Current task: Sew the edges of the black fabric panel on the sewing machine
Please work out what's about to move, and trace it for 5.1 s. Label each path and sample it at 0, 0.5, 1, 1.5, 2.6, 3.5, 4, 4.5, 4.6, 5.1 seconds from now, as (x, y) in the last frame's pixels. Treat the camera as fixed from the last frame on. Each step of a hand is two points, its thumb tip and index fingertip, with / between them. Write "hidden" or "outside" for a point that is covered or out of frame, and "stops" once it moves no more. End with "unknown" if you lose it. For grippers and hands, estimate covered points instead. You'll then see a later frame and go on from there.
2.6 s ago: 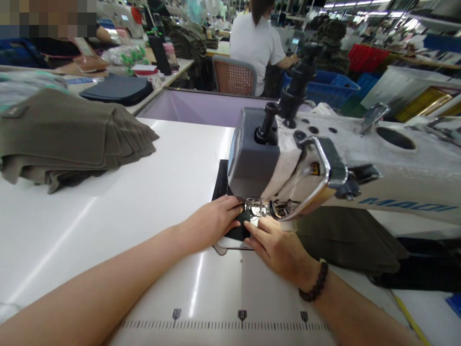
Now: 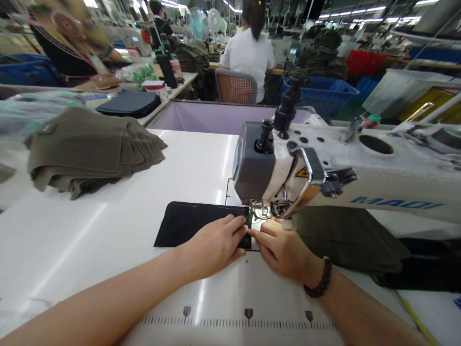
black fabric panel: (202, 223) (205, 230) (199, 226) (205, 230) (207, 227) (211, 200) (211, 196) (207, 201) (200, 219) (193, 265)
left hand: (248, 250)/(246, 232) (250, 257)/(252, 246) (249, 242)/(254, 234) (246, 253)/(250, 246) (247, 258)/(253, 249) (242, 229)/(250, 224) (242, 221)/(248, 220) (240, 226)/(244, 224) (232, 251)/(239, 250) (227, 239)/(232, 226)
right hand: (260, 240)/(246, 232) (254, 257)/(254, 250) (259, 236)/(252, 231) (254, 249)/(257, 255) (254, 253)/(256, 257) (254, 235)/(252, 224) (255, 236)/(252, 224) (257, 232)/(253, 226) (260, 233)/(255, 230) (251, 246)/(250, 249)

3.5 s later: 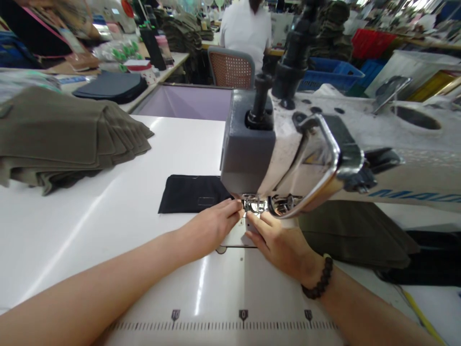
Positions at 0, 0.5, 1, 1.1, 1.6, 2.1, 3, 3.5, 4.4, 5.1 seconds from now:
black fabric panel: (202, 193) (201, 189) (197, 194) (188, 216) (181, 265) (179, 299) (188, 278) (187, 270) (190, 275) outside
left hand: (236, 225)/(245, 219) (236, 215)/(243, 214) (234, 221)/(239, 219) (224, 250)/(233, 247) (219, 236)/(225, 222) (230, 244)/(232, 241) (225, 217)/(218, 229) (218, 208)/(215, 219) (224, 220)/(221, 228) unknown
right hand: (249, 231)/(248, 218) (250, 232)/(247, 219) (253, 228)/(248, 221) (256, 229)/(250, 226) (246, 244)/(244, 247) (238, 261)/(235, 257) (243, 259)/(248, 266) (241, 264)/(248, 267) (250, 248)/(250, 255) outside

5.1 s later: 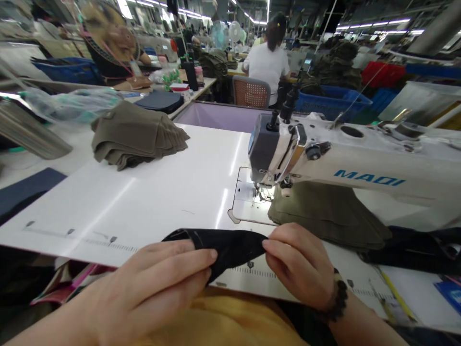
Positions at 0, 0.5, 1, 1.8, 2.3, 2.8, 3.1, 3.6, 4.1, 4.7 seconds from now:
black fabric panel: (220, 247) (217, 209) (217, 223) (208, 220) (210, 226) (208, 224) (207, 222) (204, 224) (207, 224) (210, 222)
left hand: (181, 283)/(224, 274) (191, 259)/(202, 263) (193, 261)/(202, 269) (188, 256)/(196, 263) (183, 264)/(192, 272) (182, 259)/(189, 269) (182, 255)/(186, 225) (206, 267)/(199, 268) (207, 255)/(204, 255) (203, 256)/(202, 235)
right hand: (270, 252)/(259, 252) (250, 254)/(244, 255) (239, 254)/(246, 247) (222, 247)/(234, 222) (230, 257)/(235, 227) (231, 254)/(235, 226) (228, 251)/(237, 223) (224, 258)/(232, 225) (231, 252)/(238, 226) (228, 255)/(236, 230)

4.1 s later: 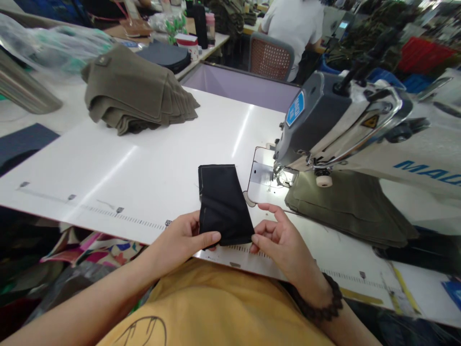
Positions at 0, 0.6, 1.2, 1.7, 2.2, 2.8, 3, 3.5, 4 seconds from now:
black fabric panel: (224, 204) (227, 202) (231, 200) (236, 197) (253, 207) (267, 204) (276, 215) (285, 230) (284, 231)
left hand: (225, 237)/(220, 236) (222, 238)/(218, 215) (214, 238)/(207, 221) (207, 222)/(212, 208) (251, 195)/(258, 199) (267, 181)/(262, 188) (273, 191)/(268, 201) (302, 192)/(289, 198) (271, 205)/(257, 214)
right hand: (251, 235)/(257, 209) (247, 238)/(254, 213) (255, 234)/(263, 214) (261, 228)/(266, 208) (276, 215)/(274, 202) (292, 196)/(278, 201) (294, 194)/(284, 185) (307, 191)/(296, 198) (342, 182)/(328, 190)

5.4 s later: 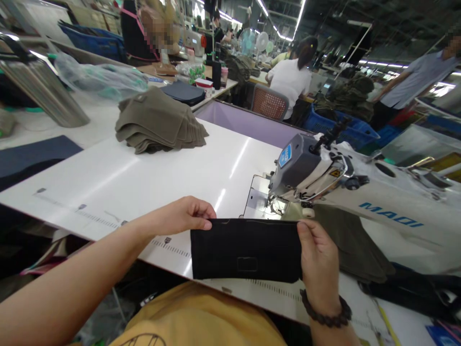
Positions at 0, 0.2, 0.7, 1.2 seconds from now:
black fabric panel: (246, 250) (220, 236) (211, 230) (211, 227)
left hand: (212, 228)/(211, 228) (199, 214)/(200, 212) (179, 234)/(188, 212) (171, 241)/(186, 209)
right hand: (299, 224)/(293, 225) (280, 228)/(276, 225) (250, 254)/(241, 248) (264, 261)/(249, 256)

